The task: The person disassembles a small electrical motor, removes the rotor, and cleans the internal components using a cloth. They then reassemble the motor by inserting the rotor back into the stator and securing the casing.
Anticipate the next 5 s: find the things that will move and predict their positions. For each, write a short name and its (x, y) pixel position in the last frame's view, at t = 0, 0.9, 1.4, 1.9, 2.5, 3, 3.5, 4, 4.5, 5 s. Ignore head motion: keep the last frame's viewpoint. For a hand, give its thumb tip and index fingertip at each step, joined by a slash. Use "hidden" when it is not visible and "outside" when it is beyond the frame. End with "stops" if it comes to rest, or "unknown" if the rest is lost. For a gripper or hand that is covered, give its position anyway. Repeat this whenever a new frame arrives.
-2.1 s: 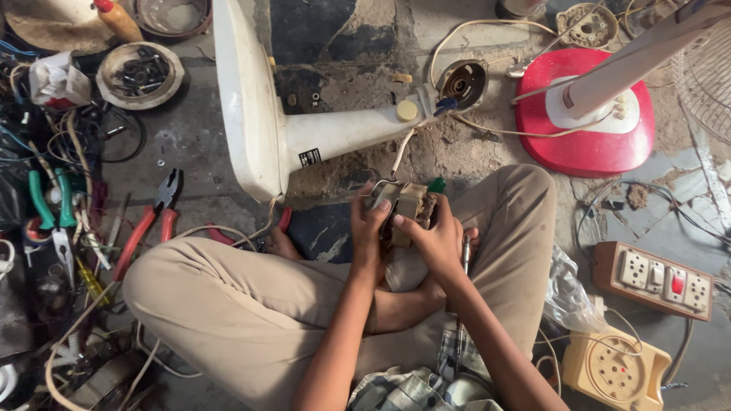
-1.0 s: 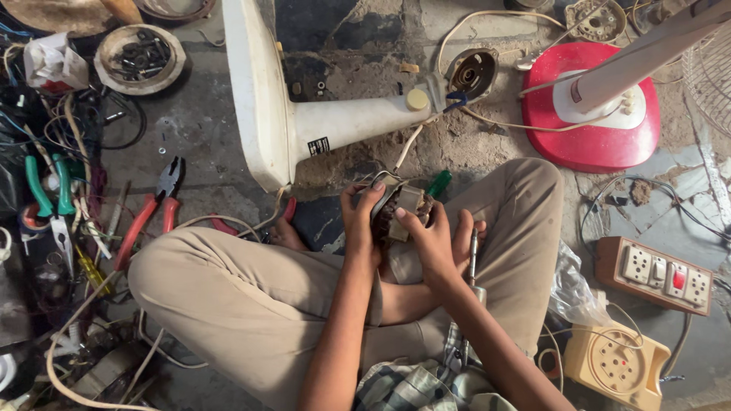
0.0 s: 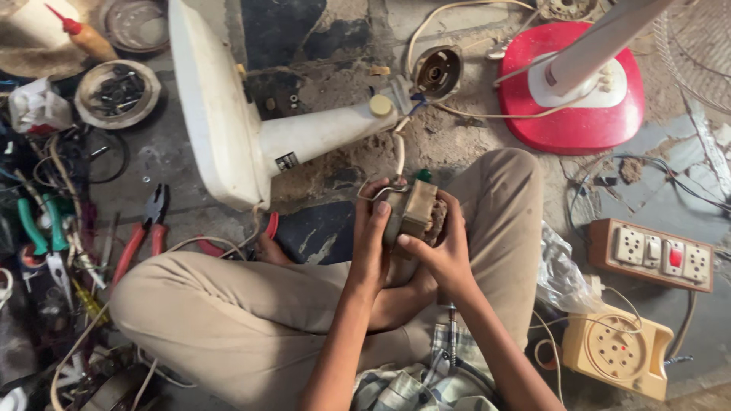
square motor stator with copper windings: (420, 213) (427, 244) (405, 254) (411, 250) (411, 265) (411, 262) (410, 259) (409, 258) (411, 267) (405, 245)
grey metal motor end casing: (394, 210) (406, 229) (405, 227) (400, 226) (404, 238) (400, 238) (397, 237) (398, 240) (397, 249) (384, 233)
white table fan base: (251, 131) (251, 131) (251, 131) (251, 131) (251, 131) (276, 158) stops
dark round motor cover: (436, 72) (436, 72) (436, 72) (436, 72) (436, 72) (434, 153) (442, 158) stops
left hand: (383, 203)/(385, 181) (411, 223)/(379, 185) (392, 221)/(380, 199) (383, 220)/(400, 211) (389, 229)/(404, 228) (394, 228)/(408, 221) (395, 231)/(402, 221) (401, 232)/(400, 226) (402, 238)/(400, 232) (374, 220)/(381, 216)
right hand: (401, 238)/(428, 191) (395, 209)/(400, 202) (421, 196)/(428, 197) (429, 191)/(431, 185) (423, 191)/(435, 156) (430, 228)/(423, 214) (430, 218)/(413, 211) (423, 228)/(422, 219) (431, 245)/(415, 226) (415, 207)/(428, 157)

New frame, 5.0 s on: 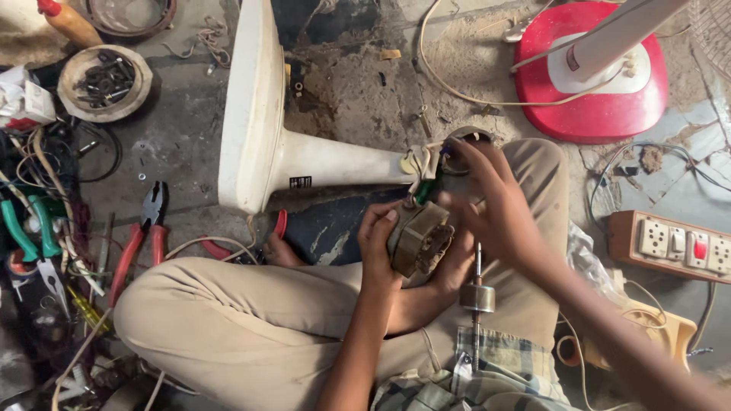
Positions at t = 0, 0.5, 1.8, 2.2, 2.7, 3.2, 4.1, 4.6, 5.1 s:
square motor stator with copper windings: (425, 241) (444, 235) (440, 239) (449, 236) (457, 236) (474, 248) (489, 255) (476, 251) (479, 249)
grey metal motor end casing: (402, 228) (411, 233) (410, 230) (422, 230) (430, 229) (446, 241) (462, 246) (452, 237) (452, 234)
left hand: (392, 214)/(399, 209) (407, 214)/(407, 196) (399, 224)/(407, 202) (416, 221)/(430, 193) (434, 240)/(440, 199) (466, 273)/(451, 212) (487, 283)/(460, 208) (460, 259)/(456, 205) (463, 255)/(458, 210)
right hand: (443, 203)/(458, 147) (424, 256)/(450, 204) (423, 274)/(456, 205) (420, 265)/(465, 204) (434, 264)/(471, 199) (486, 242)/(471, 214) (473, 211)/(468, 217) (477, 204)/(468, 211) (482, 205)/(471, 198)

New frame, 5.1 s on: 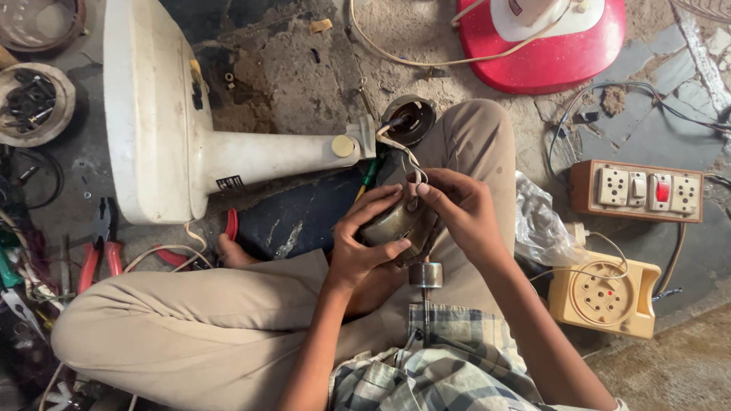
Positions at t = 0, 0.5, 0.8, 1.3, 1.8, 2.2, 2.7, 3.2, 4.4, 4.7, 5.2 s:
square motor stator with copper windings: (423, 234) (413, 237) (413, 232) (412, 234) (408, 237) (395, 241) (382, 243) (382, 217) (386, 222) (396, 226) (422, 231)
grey metal motor end casing: (394, 221) (386, 219) (385, 217) (384, 219) (381, 221) (377, 221) (372, 208) (367, 192) (371, 197) (373, 196) (381, 174)
left hand: (406, 242)/(399, 195) (401, 238)/(395, 194) (398, 238)/(396, 194) (401, 240)/(397, 197) (399, 238)/(392, 198) (397, 238)/(392, 200) (398, 220)/(342, 157) (363, 195)/(353, 189) (365, 199)/(361, 194) (360, 205)/(367, 191) (388, 180)/(373, 164)
right hand: (422, 188)/(414, 180) (418, 209)/(411, 164) (423, 205)/(397, 175) (425, 205)/(411, 196) (417, 207)/(414, 195) (409, 201)/(397, 189) (413, 198)/(392, 187) (402, 193)/(386, 174) (357, 253)/(413, 195) (381, 243)/(405, 199) (424, 229)/(422, 193)

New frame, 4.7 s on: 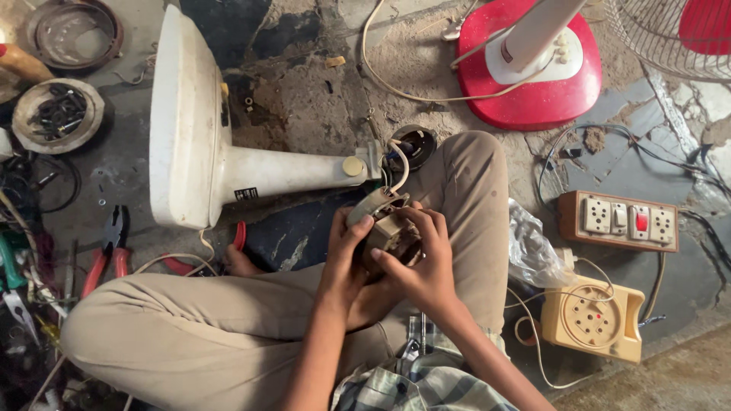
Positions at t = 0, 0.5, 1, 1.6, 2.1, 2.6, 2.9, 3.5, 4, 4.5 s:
square motor stator with copper windings: (393, 236) (415, 241) (428, 224) (463, 211) (473, 211) (464, 206) (473, 192) stops
grey metal motor end casing: (372, 209) (380, 191) (392, 173) (415, 165) (392, 203) (396, 222) (399, 215) (395, 212) (398, 210) (403, 214)
metal rotor with shaft: (419, 289) (419, 289) (419, 289) (419, 289) (419, 289) (419, 289) (424, 281) (443, 271) (456, 236) (442, 231)
left hand: (360, 216)/(367, 206) (386, 195)/(373, 182) (401, 170)/(382, 171) (417, 154)/(413, 157) (392, 171)/(403, 185) (387, 190)/(406, 202) (385, 185)/(407, 202) (370, 180)/(404, 197) (376, 188)/(401, 192) (370, 197)/(401, 191)
right hand: (379, 253)/(402, 213) (419, 240)/(417, 208) (424, 237)/(439, 189) (464, 229)/(451, 183) (488, 236)/(444, 205) (477, 232)/(431, 192) (445, 297)/(405, 288) (454, 299)/(424, 244) (456, 257)/(463, 211) (445, 252)/(447, 227)

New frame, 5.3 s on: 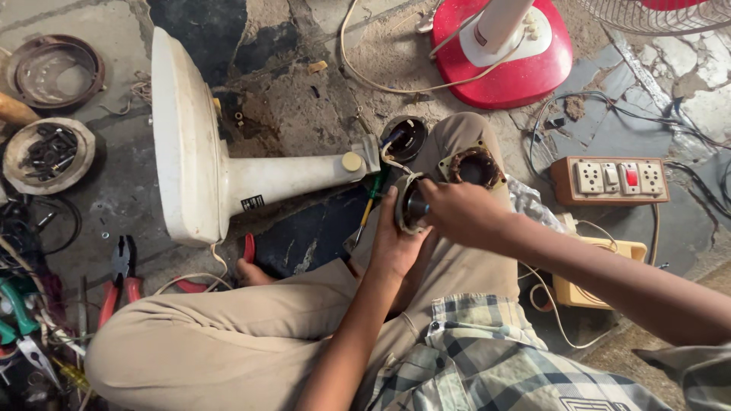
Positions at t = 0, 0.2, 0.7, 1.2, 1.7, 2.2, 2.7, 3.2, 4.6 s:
metal rotor with shaft: (420, 205) (420, 204) (418, 204) (418, 203) (418, 197) (419, 201) (419, 201) (418, 201) (407, 182)
left hand: (389, 191)/(407, 183) (381, 188)/(406, 181) (383, 186)/(405, 180) (383, 186)/(404, 179) (383, 187)/(405, 180) (383, 183)/(404, 179) (386, 185)/(403, 179) (386, 186)/(403, 179) (366, 186)/(394, 180)
right hand: (428, 222)/(431, 194) (453, 224)/(471, 204) (485, 215)/(498, 218) (486, 211)/(498, 215) (489, 181)/(493, 179) (499, 213)/(500, 209) (496, 206)/(503, 198) (495, 205)/(502, 194) (443, 125)/(446, 121)

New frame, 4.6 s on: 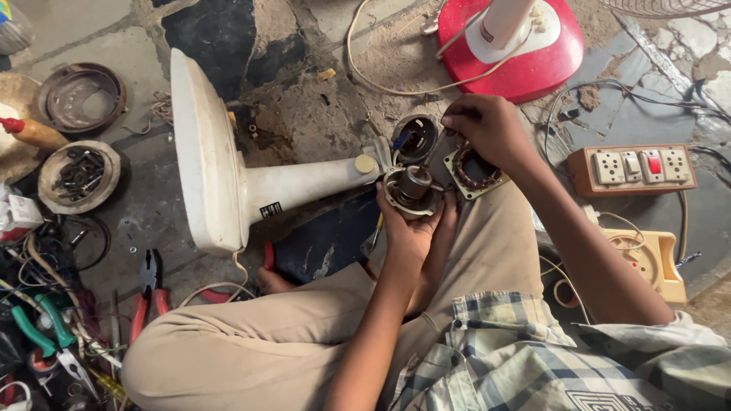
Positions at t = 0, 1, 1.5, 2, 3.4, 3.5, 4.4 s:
metal rotor with shaft: (416, 182) (419, 183) (419, 184) (422, 186) (507, 256) (499, 258) (493, 239)
right hand: (448, 123)/(451, 118) (463, 152)/(462, 139) (462, 163)/(477, 151) (461, 156)/(482, 159) (564, 189)/(552, 196) (548, 200)/(542, 208) (518, 223)/(525, 226)

